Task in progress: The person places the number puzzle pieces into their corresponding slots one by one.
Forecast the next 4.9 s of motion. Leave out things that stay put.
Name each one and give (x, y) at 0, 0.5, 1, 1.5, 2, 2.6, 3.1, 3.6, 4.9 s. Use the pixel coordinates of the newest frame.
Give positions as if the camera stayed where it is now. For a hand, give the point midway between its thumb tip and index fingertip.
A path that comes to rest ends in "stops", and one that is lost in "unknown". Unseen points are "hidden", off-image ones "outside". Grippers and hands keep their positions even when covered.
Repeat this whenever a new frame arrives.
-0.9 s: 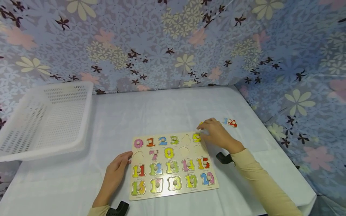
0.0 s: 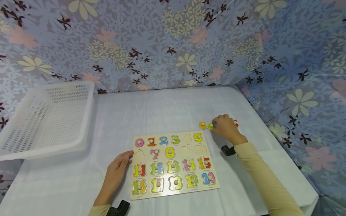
green number 6 puzzle piece: (211, 127) (162, 142) (139, 156) stops
yellow-orange number 9 puzzle piece: (203, 125) (203, 125) (203, 125) (203, 125) (201, 125) (200, 125) (199, 125) (186, 148) (183, 151)
right hand: (215, 127) (167, 141) (144, 156) (144, 151) (187, 135) (204, 125) (202, 126) (190, 148) (189, 151)

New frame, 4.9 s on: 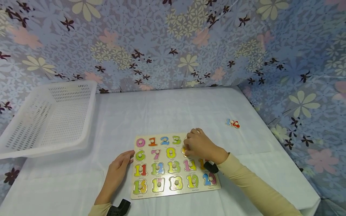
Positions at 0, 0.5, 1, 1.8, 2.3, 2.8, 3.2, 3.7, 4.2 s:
red number 4 puzzle piece: (236, 125) (236, 125) (236, 125) (236, 125) (236, 125) (236, 124) (225, 126) (190, 138) (189, 139)
right hand: (191, 152) (191, 152) (191, 151) (192, 151) (233, 126) (239, 125) (227, 126) (193, 138) (195, 136)

